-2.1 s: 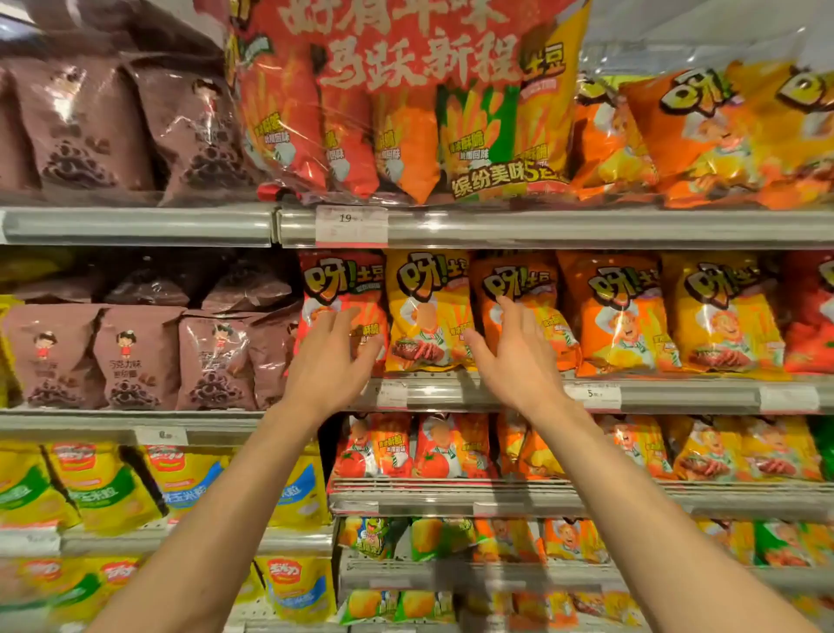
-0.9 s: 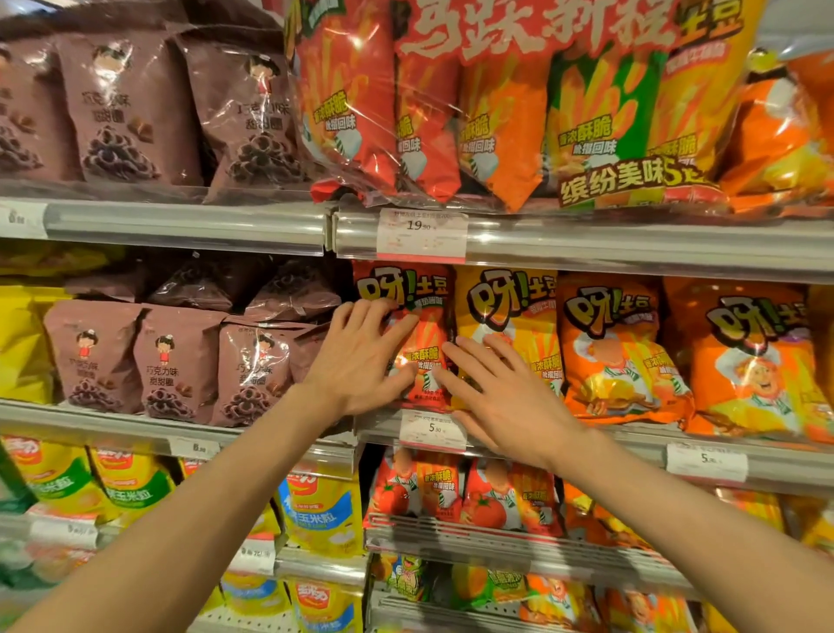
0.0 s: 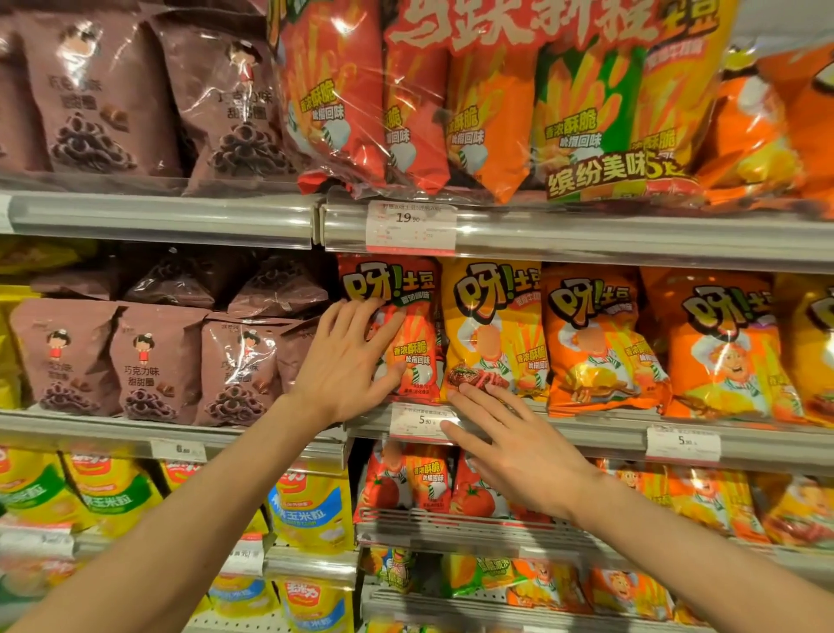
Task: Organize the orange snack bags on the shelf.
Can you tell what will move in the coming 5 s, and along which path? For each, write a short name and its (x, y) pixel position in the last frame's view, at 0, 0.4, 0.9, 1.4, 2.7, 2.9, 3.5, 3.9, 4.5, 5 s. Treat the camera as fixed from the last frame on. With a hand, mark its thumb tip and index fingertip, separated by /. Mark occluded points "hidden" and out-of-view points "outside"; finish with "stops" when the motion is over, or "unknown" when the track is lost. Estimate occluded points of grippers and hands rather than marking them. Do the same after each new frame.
left hand: (400, 359)/(393, 316) (406, 372)/(407, 337) (422, 429)/(396, 471) (429, 416)/(436, 463) (533, 553)/(512, 513) (633, 558)/(598, 518) (671, 474)/(670, 502) (662, 437)/(664, 488) (636, 408)/(624, 368) (657, 373)/(620, 334)
right hand: (477, 459)/(454, 419) (499, 409)/(492, 362) (497, 366)/(529, 322) (488, 367)/(522, 325) (662, 586)/(668, 533) (768, 577)/(755, 536) (799, 501)/(784, 461) (730, 491)/(713, 448) (736, 486)/(714, 447) (737, 486)/(716, 444)

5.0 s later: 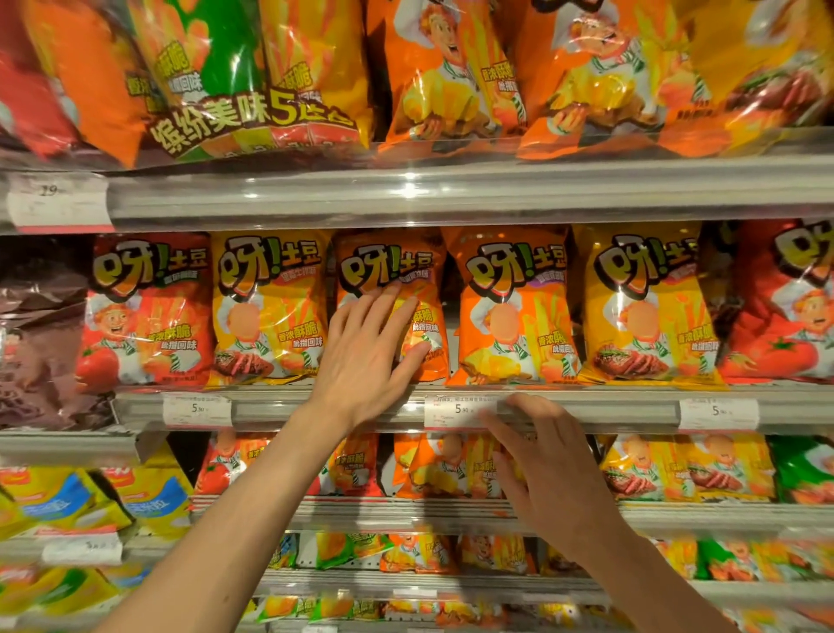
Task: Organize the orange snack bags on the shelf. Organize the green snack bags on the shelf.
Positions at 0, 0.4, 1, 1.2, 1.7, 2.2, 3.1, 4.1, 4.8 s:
left hand: (423, 341)/(406, 301) (421, 349)/(407, 309) (440, 395)/(424, 419) (487, 422)/(485, 489) (477, 407)/(503, 450) (474, 407)/(500, 454) (526, 535)/(507, 482) (742, 452)/(729, 444) (701, 398)/(718, 423)
right hand: (504, 452)/(492, 410) (505, 448)/(492, 409) (525, 445)/(512, 408) (548, 418)/(543, 382) (515, 338)/(548, 283) (510, 340)/(543, 287) (600, 571)/(620, 503) outside/(832, 438) (763, 443)/(751, 396)

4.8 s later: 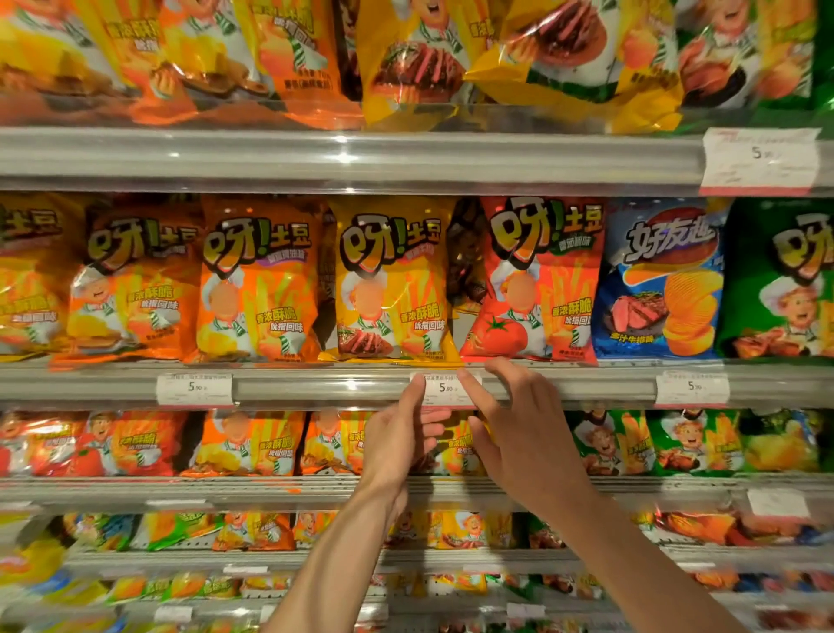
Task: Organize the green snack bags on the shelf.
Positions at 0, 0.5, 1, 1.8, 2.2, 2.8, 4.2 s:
left hand: (419, 375)/(442, 399) (419, 373)/(439, 399) (419, 375)/(439, 401) (431, 379)/(453, 402) (429, 376)/(452, 399) (436, 390)/(452, 415) (706, 455)/(701, 456)
right hand: (479, 418)/(474, 374) (418, 315)/(429, 253) (411, 317)/(422, 257) (542, 300)/(566, 265) (517, 313)/(557, 263) (526, 364)/(572, 318) (818, 488)/(793, 451)

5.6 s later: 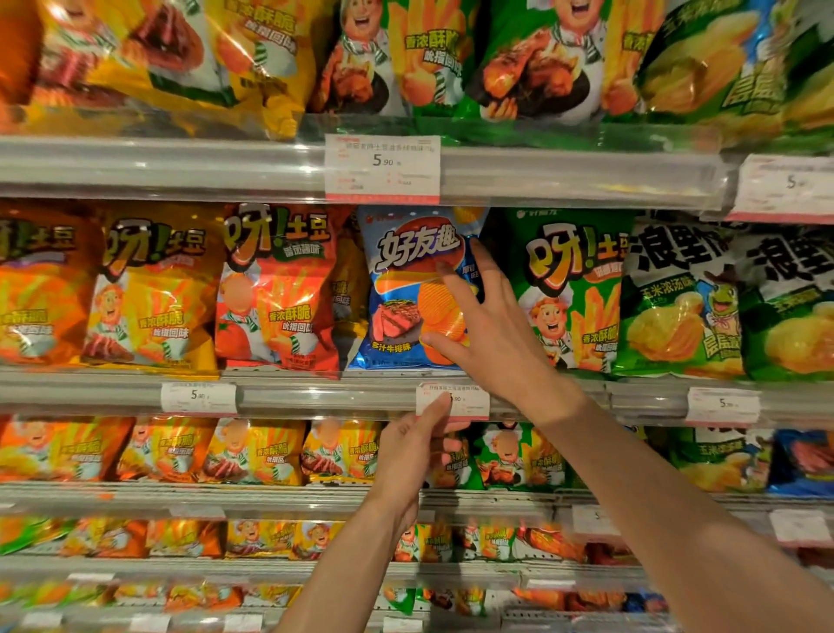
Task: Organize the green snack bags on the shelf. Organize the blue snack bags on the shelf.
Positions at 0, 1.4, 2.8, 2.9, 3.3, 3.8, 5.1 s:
left hand: (448, 397)/(462, 419) (462, 394)/(479, 426) (513, 535)/(489, 483) (542, 541)/(514, 490) (697, 513)/(677, 485) (727, 430)/(721, 438) (716, 401)/(714, 419)
right hand: (427, 333)/(444, 269) (549, 330)/(591, 283) (577, 562)/(601, 501) (607, 568)/(622, 511) (790, 544)/(765, 495) outside/(833, 426) (762, 359)/(743, 311)

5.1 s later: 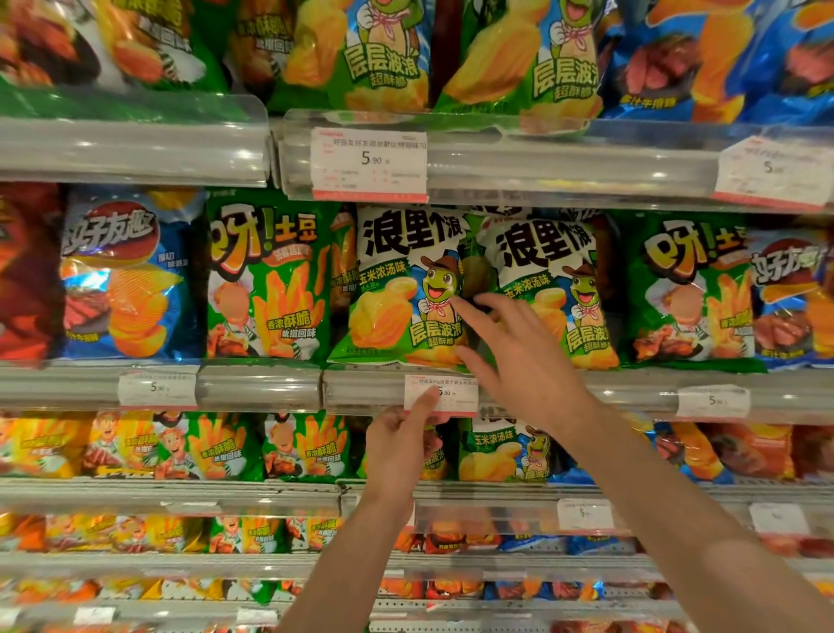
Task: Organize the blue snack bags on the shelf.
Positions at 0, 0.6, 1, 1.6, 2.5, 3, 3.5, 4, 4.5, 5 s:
left hand: (434, 390)/(442, 408) (433, 391)/(438, 413) (436, 393)/(435, 406) (435, 391)/(435, 409) (491, 502)/(476, 465) (700, 513)/(664, 481) (712, 432)/(714, 443) (706, 385)/(745, 417) (699, 386)/(716, 420) (700, 386)/(704, 415)
right hand: (463, 347)/(461, 298) (459, 338)/(455, 292) (531, 341)/(546, 298) (519, 342)/(538, 298) (573, 533)/(586, 475) (817, 544)/(781, 495) outside (757, 435)/(750, 393) (792, 382)/(782, 342) (726, 350)/(729, 293)

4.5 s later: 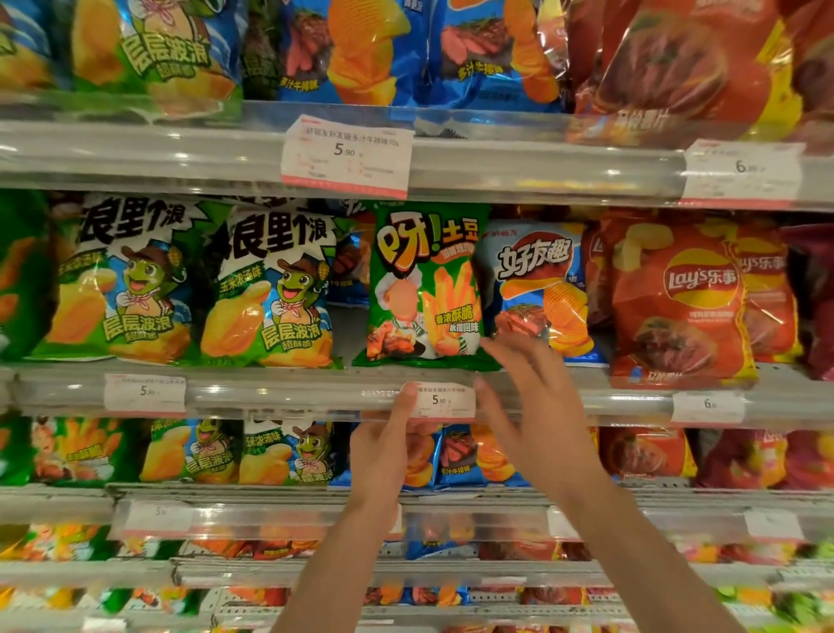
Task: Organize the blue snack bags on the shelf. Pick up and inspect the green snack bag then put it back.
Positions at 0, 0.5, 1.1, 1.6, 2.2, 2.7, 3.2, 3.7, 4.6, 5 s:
left hand: (413, 385)/(434, 421) (413, 385)/(432, 416) (413, 385)/(433, 416) (436, 405)/(448, 421) (434, 403)/(448, 431) (431, 403)/(447, 422) (430, 460)/(418, 423) (418, 404)/(394, 366) (432, 306)/(374, 276) (420, 287)/(374, 253)
right hand: (481, 380)/(486, 339) (447, 348)/(452, 288) (444, 345)/(452, 288) (556, 356)/(583, 308) (528, 351)/(569, 318) (538, 350)/(583, 320) (512, 478)/(556, 415) (534, 485)/(558, 428) (524, 454)/(541, 405) (503, 349)/(516, 314)

